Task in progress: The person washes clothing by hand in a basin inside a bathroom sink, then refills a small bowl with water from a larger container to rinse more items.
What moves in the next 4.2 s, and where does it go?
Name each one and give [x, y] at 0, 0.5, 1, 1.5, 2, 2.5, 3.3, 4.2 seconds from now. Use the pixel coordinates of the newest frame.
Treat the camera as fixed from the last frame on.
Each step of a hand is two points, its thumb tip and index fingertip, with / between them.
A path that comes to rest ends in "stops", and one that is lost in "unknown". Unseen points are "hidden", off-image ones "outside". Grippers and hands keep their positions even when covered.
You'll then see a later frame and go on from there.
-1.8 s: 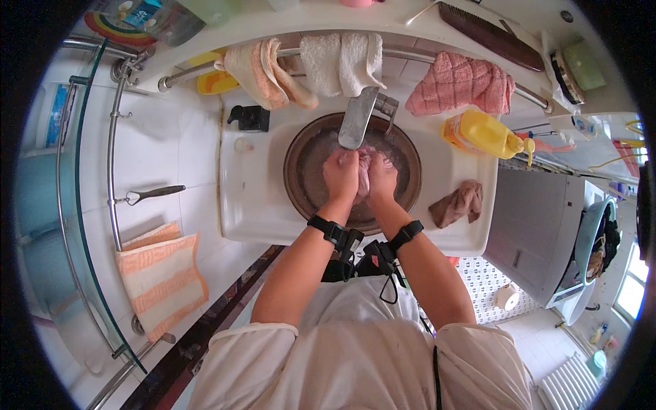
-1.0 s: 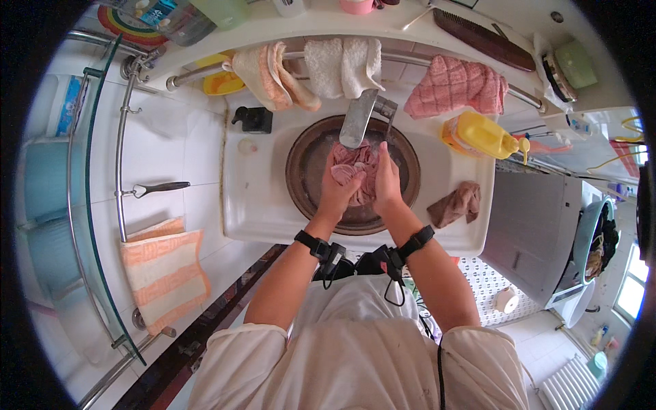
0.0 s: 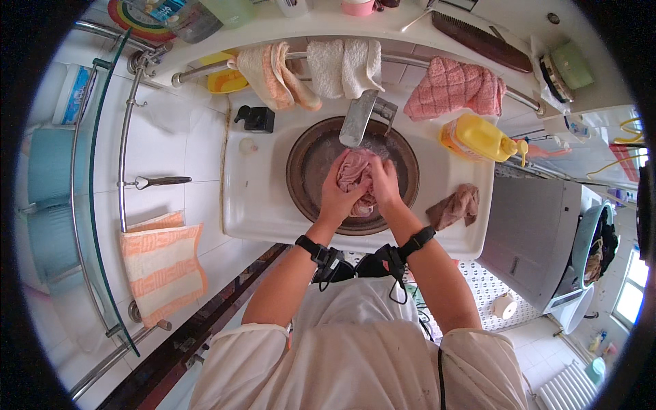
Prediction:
pink garment: [357, 179] [351, 177] [352, 185] [353, 181] [365, 183] [402, 190] [547, 279] [605, 239]
left hand: [364, 179]/[346, 154] [364, 175]/[353, 156] [347, 160]/[345, 171] [344, 161]/[351, 167] [357, 156]/[352, 153] [402, 188]/[390, 165] [551, 264]/[547, 253] [604, 234]/[613, 218]
right hand: [365, 160]/[369, 161] [363, 159]/[353, 158] [362, 159]/[358, 161] [359, 162]/[361, 165] [377, 163]/[373, 160] [410, 190]/[431, 187] [551, 273]/[549, 270] [607, 242]/[608, 246]

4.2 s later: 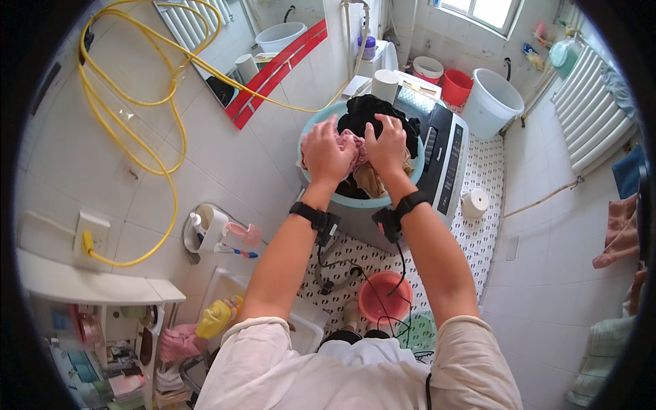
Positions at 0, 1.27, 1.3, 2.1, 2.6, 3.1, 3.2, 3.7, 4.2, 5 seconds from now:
black garment: [379, 115] [421, 100] [422, 99] [463, 111] [308, 307] [237, 381] [235, 383] [243, 374] [248, 369] [247, 375]
left hand: [353, 137]/[333, 115] [392, 78]/[400, 73] [396, 75]/[405, 70] [421, 167]/[394, 135] [257, 310]/[263, 302] [226, 388]/[216, 382] [228, 391]/[214, 386] [250, 385]/[236, 378] [261, 377]/[232, 371] [247, 380]/[240, 378]
right hand: [370, 124]/[381, 114] [434, 100]/[470, 79] [427, 109]/[466, 81] [502, 133]/[504, 104] [332, 303]/[330, 261] [239, 376]/[231, 355] [238, 377]/[231, 357] [255, 375]/[244, 360] [261, 374]/[243, 348] [252, 366]/[244, 360]

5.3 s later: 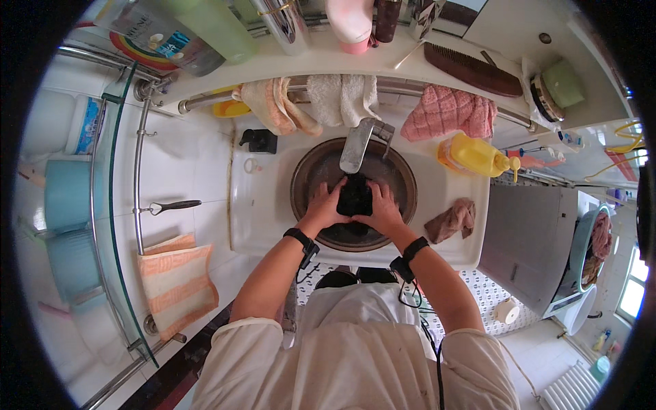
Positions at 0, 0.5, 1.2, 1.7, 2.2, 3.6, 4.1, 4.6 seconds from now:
black garment: [355, 200] [353, 203] [351, 199] [357, 210] [349, 211] [351, 207] [348, 212] [346, 196]
left hand: [351, 217]/[342, 177] [340, 213]/[341, 206] [345, 212]/[340, 193] [343, 228]/[349, 190] [337, 216]/[342, 192] [336, 219]/[345, 183] [330, 214]/[334, 205] [338, 206]/[332, 186]
right hand: [358, 214]/[365, 187] [355, 219]/[361, 188] [366, 215]/[366, 187] [367, 222]/[374, 182] [351, 224]/[355, 190] [361, 218]/[369, 179] [347, 225]/[360, 203] [355, 210]/[366, 184]

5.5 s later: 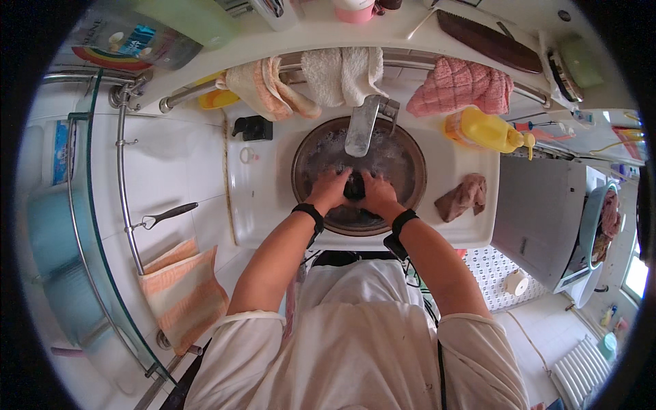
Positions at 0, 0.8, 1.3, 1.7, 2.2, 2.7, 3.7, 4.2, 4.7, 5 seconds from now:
black garment: [355, 190] [355, 184] [356, 180] [355, 183] [357, 191] [356, 187] [353, 171] [366, 173] [365, 182] [365, 179]
left hand: [352, 206]/[352, 167] [347, 197]/[346, 167] [330, 188]/[324, 178] [340, 201]/[340, 168] [352, 207]/[346, 170] [352, 200]/[345, 183] [338, 189]/[333, 180] [332, 187]/[325, 178] [343, 186]/[329, 165] [326, 190]/[318, 171]
right hand: [357, 206]/[364, 170] [360, 199]/[368, 167] [381, 191]/[382, 176] [375, 198]/[377, 157] [359, 208]/[366, 172] [356, 201]/[365, 179] [369, 204]/[375, 177] [395, 167]/[404, 154] [407, 178]/[406, 159] [415, 168]/[420, 144]

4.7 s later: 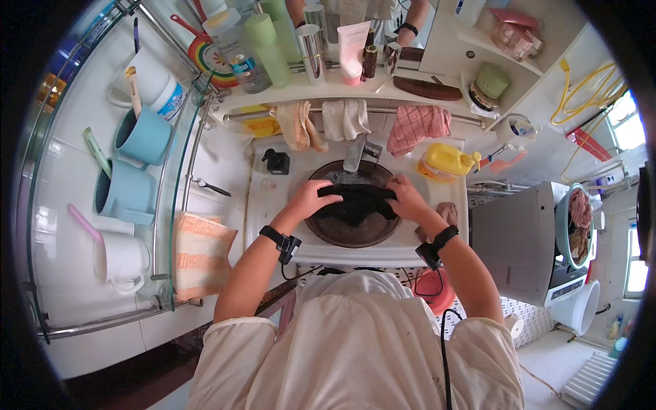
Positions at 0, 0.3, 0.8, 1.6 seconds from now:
left hand: [340, 200]/[331, 187] [327, 209]/[322, 194] [324, 201]/[323, 190] [328, 202]/[325, 191]
right hand: [389, 200]/[387, 186] [392, 186]/[393, 168] [400, 192]/[394, 178] [386, 198]/[382, 181]

